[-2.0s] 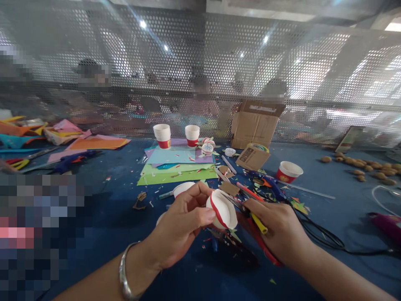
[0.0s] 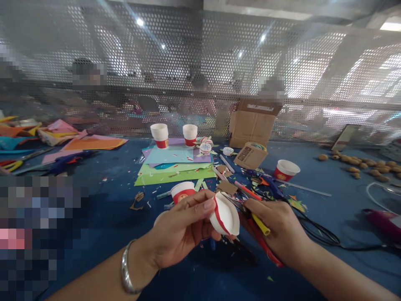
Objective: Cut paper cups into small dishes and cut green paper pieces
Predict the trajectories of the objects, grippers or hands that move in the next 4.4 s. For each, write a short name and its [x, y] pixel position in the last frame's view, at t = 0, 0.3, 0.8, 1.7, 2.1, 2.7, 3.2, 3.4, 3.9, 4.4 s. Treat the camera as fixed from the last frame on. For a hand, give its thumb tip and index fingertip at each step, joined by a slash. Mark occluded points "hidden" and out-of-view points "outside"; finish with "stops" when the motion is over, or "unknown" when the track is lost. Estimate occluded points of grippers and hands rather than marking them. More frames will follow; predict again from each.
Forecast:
shallow white paper cup dish with red rim: [225, 215] [226, 219] [223, 219] [223, 224] [223, 230] [222, 217] [223, 222] [221, 220] [222, 207] [224, 213]
left hand: [216, 202]/[221, 205] [218, 202]/[222, 213] [213, 197]/[232, 216] [212, 201]/[227, 221] [216, 204]/[228, 231] [216, 196]/[224, 207] [218, 197]/[227, 213] [216, 194]/[227, 211] [224, 222]/[224, 196] [227, 229]/[229, 197]
right hand: [244, 212]/[249, 222] [245, 214]/[247, 222] [245, 214]/[248, 223] [251, 218]/[253, 227] [246, 217]/[252, 228] [241, 212]/[246, 217] [246, 213]/[250, 221] [246, 212]/[248, 219] [242, 209]/[246, 215] [245, 210]/[250, 216]

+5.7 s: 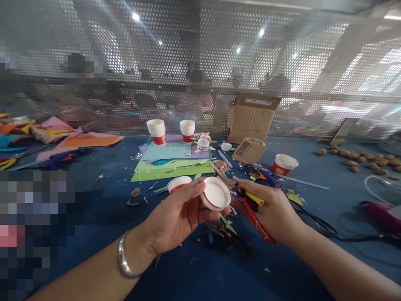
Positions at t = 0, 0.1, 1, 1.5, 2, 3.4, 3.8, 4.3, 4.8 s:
shallow white paper cup dish with red rim: [216, 194] [216, 195] [219, 202] [216, 201] [218, 208] [218, 202] [221, 208] [221, 211] [221, 215]
scissors with red and yellow handles: [244, 197] [244, 199] [247, 205] [248, 206] [248, 208] [248, 206] [248, 207] [249, 208] [249, 210]
left hand: [208, 183]/[221, 183] [209, 183]/[221, 184] [211, 187]/[223, 196] [211, 184]/[223, 194] [211, 186]/[222, 201] [219, 211]/[221, 197] [224, 222]/[224, 201] [219, 222]/[225, 200] [219, 224]/[228, 205]
right hand: [234, 199]/[231, 185] [235, 201]/[230, 185] [242, 203]/[243, 207] [240, 201]/[240, 203] [244, 202]/[240, 202] [241, 201]/[237, 201] [247, 201]/[237, 200] [246, 203]/[239, 202] [248, 205]/[241, 206]

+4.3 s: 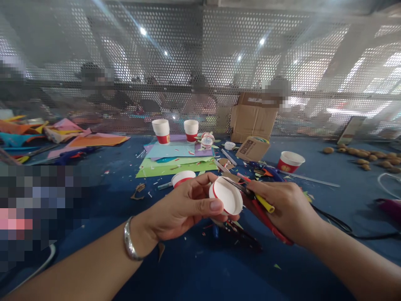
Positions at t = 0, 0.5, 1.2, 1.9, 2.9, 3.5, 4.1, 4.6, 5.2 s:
shallow white paper cup dish with red rim: [226, 196] [226, 200] [225, 199] [226, 209] [225, 216] [228, 222] [224, 209] [182, 166] [176, 187]
scissors with red and yellow handles: [254, 199] [255, 201] [255, 201] [254, 206] [254, 210] [253, 211] [253, 198] [253, 197] [249, 206]
left hand: [225, 205]/[229, 188] [224, 206]/[233, 192] [219, 199]/[235, 193] [220, 208]/[235, 200] [218, 213]/[236, 206] [222, 218]/[240, 210] [217, 198]/[233, 208] [189, 161]/[193, 158] [187, 178]/[184, 181]
right hand: [251, 193]/[244, 194] [254, 196]/[246, 197] [256, 197]/[247, 200] [255, 201]/[246, 203] [250, 204]/[247, 210] [246, 206]/[244, 210] [242, 193]/[244, 197] [242, 200]/[251, 199] [248, 204]/[239, 190]

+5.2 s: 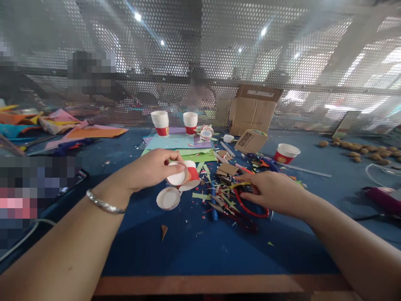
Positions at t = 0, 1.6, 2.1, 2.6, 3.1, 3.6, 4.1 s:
shallow white paper cup dish with red rim: [177, 174] [177, 188] [168, 193] [167, 197] [175, 184] [215, 184] [220, 179]
shallow white paper cup dish with red rim: [169, 198] [169, 198] [169, 198] [168, 206] [178, 190] [215, 186] [219, 180]
bottomless red and white paper cup: [190, 175] [285, 152] stops
left hand: [187, 166]/[184, 169] [181, 179]/[180, 183] [167, 185]/[169, 186] [168, 189]/[167, 190] [173, 176]/[172, 180] [204, 175]/[203, 180] [220, 178]/[219, 170]
right hand: [245, 191]/[237, 179] [294, 142]/[296, 144] [287, 144]/[288, 145] [284, 144]/[285, 146] [278, 144]/[278, 147] [221, 184]/[223, 188] [228, 182]/[224, 183]

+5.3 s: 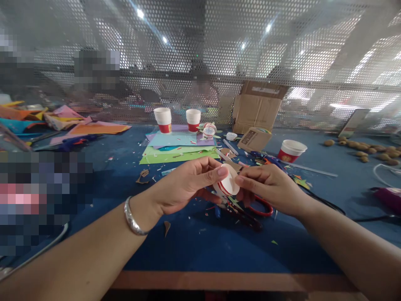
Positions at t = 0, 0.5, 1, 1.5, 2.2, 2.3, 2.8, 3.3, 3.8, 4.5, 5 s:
shallow white paper cup dish with red rim: [229, 181] [229, 185] [240, 165] [239, 167] [224, 173] [224, 175] [226, 192] [227, 185] [224, 174] [221, 179] [223, 173]
shallow white paper cup dish with red rim: [225, 183] [224, 188] [220, 170] [219, 166] [222, 173] [222, 175] [228, 191] [233, 183] [229, 172] [225, 178] [227, 171]
left hand: [230, 170]/[229, 175] [234, 171]/[228, 183] [221, 157]/[227, 162] [220, 154]/[225, 153] [227, 161]/[226, 158] [227, 161]/[227, 159] [239, 171]/[240, 165] [232, 169]/[241, 166] [224, 159]/[236, 164] [225, 157]/[233, 177] [227, 163]/[235, 165]
right hand: [233, 183]/[239, 196] [231, 184]/[244, 199] [247, 167]/[258, 186] [248, 168]/[260, 184] [236, 176]/[238, 168] [229, 185]/[230, 164] [238, 178]/[231, 178] [243, 172]/[236, 172] [240, 174]/[234, 172] [234, 185]/[231, 188] [237, 185]/[233, 187]

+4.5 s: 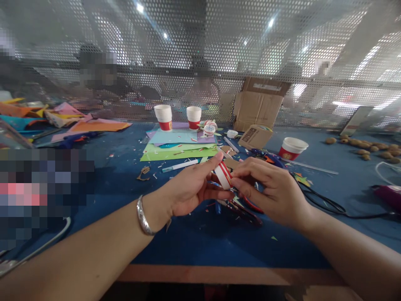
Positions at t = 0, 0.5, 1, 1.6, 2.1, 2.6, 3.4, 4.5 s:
shallow white paper cup dish with red rim: [222, 176] [224, 169] [229, 177] [226, 174] [231, 177] [227, 168] [225, 169] [201, 153]
shallow white paper cup dish with red rim: [226, 174] [227, 167] [234, 176] [230, 173] [236, 176] [232, 166] [226, 169] [202, 153]
left hand: [226, 153]/[234, 173] [228, 159]/[235, 161] [229, 161]/[237, 175] [225, 155]/[230, 156] [241, 182]/[235, 169] [237, 179]/[237, 156] [231, 169]/[228, 156] [211, 150]/[206, 146]
right hand: [234, 181]/[231, 184] [238, 181]/[233, 183] [240, 180]/[237, 184] [237, 180]/[234, 184] [240, 174]/[239, 181] [237, 181]/[234, 184] [239, 166]/[236, 164] [236, 207]/[233, 200]

